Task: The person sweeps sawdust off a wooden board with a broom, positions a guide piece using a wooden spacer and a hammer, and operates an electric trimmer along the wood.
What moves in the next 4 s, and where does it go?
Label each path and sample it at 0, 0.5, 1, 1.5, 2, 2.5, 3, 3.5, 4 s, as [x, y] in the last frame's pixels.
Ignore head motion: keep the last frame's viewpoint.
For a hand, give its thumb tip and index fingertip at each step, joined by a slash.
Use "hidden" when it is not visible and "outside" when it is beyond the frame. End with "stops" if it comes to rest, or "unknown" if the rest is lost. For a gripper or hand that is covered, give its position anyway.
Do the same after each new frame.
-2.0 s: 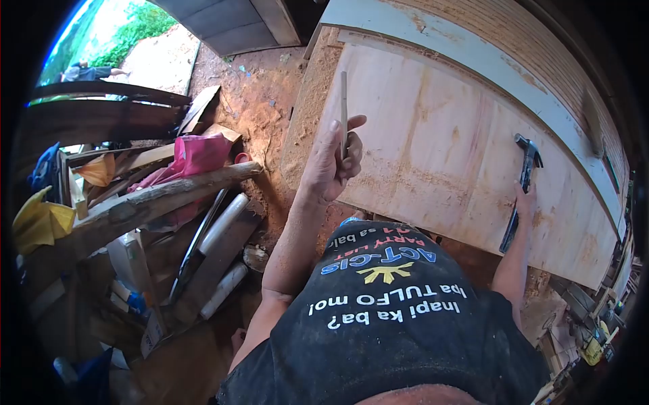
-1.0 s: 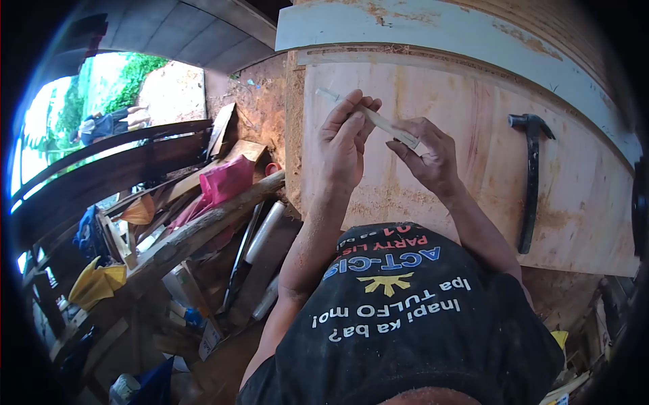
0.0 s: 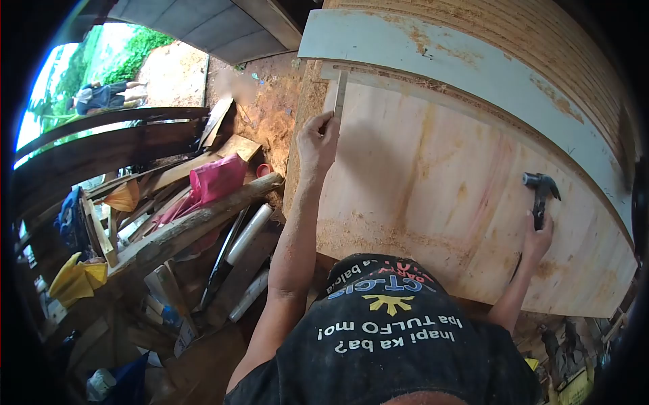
black claw hammer: [535, 221] [486, 193] [473, 103] [466, 70] [468, 65] [471, 66] [467, 69] [468, 67] [480, 57]
thin wooden spacer stick: [337, 113] [335, 95] [336, 92] [338, 91] [336, 91] [337, 89] [337, 88] [337, 87] [330, 87]
long white guide board: [537, 99] [537, 99] [537, 99] [520, 89] [528, 90] [532, 96] [530, 95] [531, 95] [544, 97]
left hand: [336, 121]/[334, 116] [333, 105]/[328, 100] [332, 106]/[329, 101] [333, 105]/[330, 101] [333, 105]/[330, 101] [334, 105]/[331, 101] [333, 106]/[330, 101] [333, 105]/[331, 100] [325, 102]/[323, 96]
right hand: [533, 212]/[544, 209] [476, 190]/[481, 171] [470, 102]/[469, 91] [459, 36]/[456, 37] [452, 34]/[450, 29] [464, 37]/[460, 32] [456, 36]/[452, 34] [456, 36]/[453, 30] [468, 26]/[467, 14]

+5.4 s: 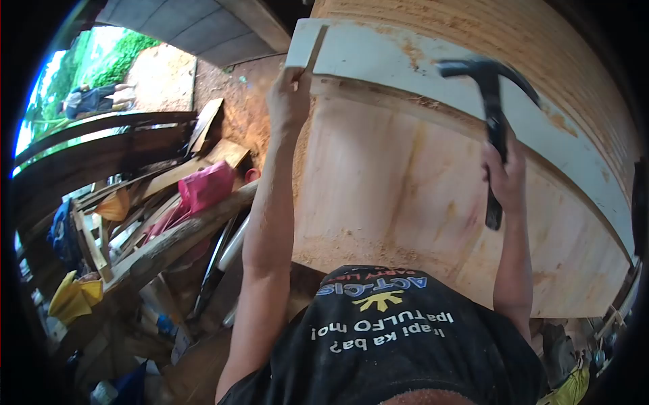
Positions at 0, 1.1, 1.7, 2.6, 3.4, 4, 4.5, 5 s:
black claw hammer: [497, 137] [493, 182] [495, 183] [488, 204] [551, 342] [611, 293] [619, 263] [598, 287]
thin wooden spacer stick: [312, 61] [317, 109] [317, 108] [413, 184] [496, 207] [593, 154] [595, 154] [589, 141]
long white guide board: [537, 116] [563, 125] stops
left hand: [307, 77]/[303, 75] [315, 123]/[311, 122] [318, 121]/[314, 121] [398, 191]/[398, 183] [490, 217]/[486, 208] [591, 158]/[588, 152] [591, 158]/[590, 152] [586, 150]/[581, 136]
right hand: [485, 146]/[492, 120] [486, 184]/[491, 166] [486, 184]/[490, 167] [490, 189]/[491, 187] [553, 343]/[558, 335] [609, 294]/[618, 289] [617, 262]/[626, 260] [592, 293]/[597, 287]

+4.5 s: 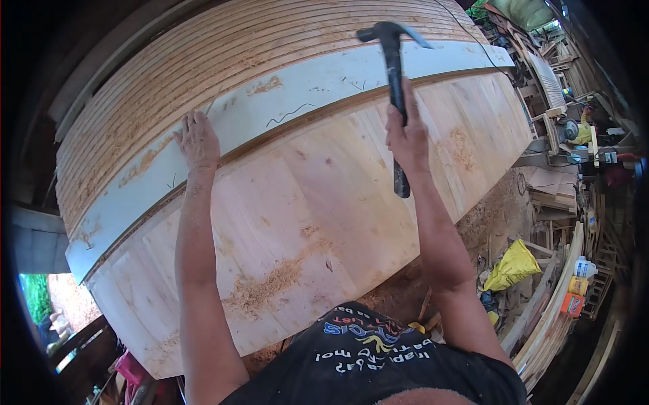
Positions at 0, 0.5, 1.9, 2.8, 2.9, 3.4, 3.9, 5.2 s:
black claw hammer: [398, 103] [418, 165] [528, 192] [522, 131] [520, 131] [519, 131] [520, 126] [519, 123]
thin wooden spacer stick: [209, 108] [206, 105] [400, 106] [510, 106] [510, 105] [504, 84] stops
left hand: [204, 120]/[200, 119] [202, 121]/[196, 116] [401, 111]/[396, 106] [514, 108]/[507, 107] [513, 105]/[506, 105] [507, 88]/[503, 86] stops
right hand: [389, 111]/[407, 84] [415, 183]/[422, 163] [527, 197]/[526, 195] [525, 135]/[519, 128] stops

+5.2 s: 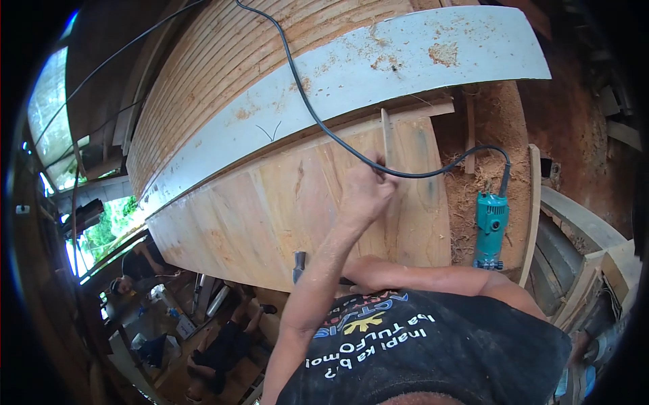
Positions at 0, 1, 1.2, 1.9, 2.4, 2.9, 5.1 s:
black claw hammer: [304, 271] [453, 117] [457, 116] [536, 165] [521, 199] [506, 201] [455, 265]
thin wooden spacer stick: [386, 147] [293, 124] [290, 127] [343, 252] [345, 251] [338, 257] [326, 261]
teal electric trimmer: [490, 231] [490, 231] [490, 231] [490, 231] [490, 231] [490, 231] [435, 179]
left hand: [387, 172]/[381, 168] [288, 141]/[283, 131] [286, 138]/[282, 130] [337, 251]/[331, 247] [339, 250]/[334, 245] [334, 254]/[327, 250] [341, 70]/[344, 41]
right hand: [354, 289]/[340, 274] [438, 127]/[447, 108] [429, 119]/[436, 102] [525, 178]/[526, 166] [517, 209]/[528, 191] [477, 234]/[508, 204] [398, 185]/[417, 160]

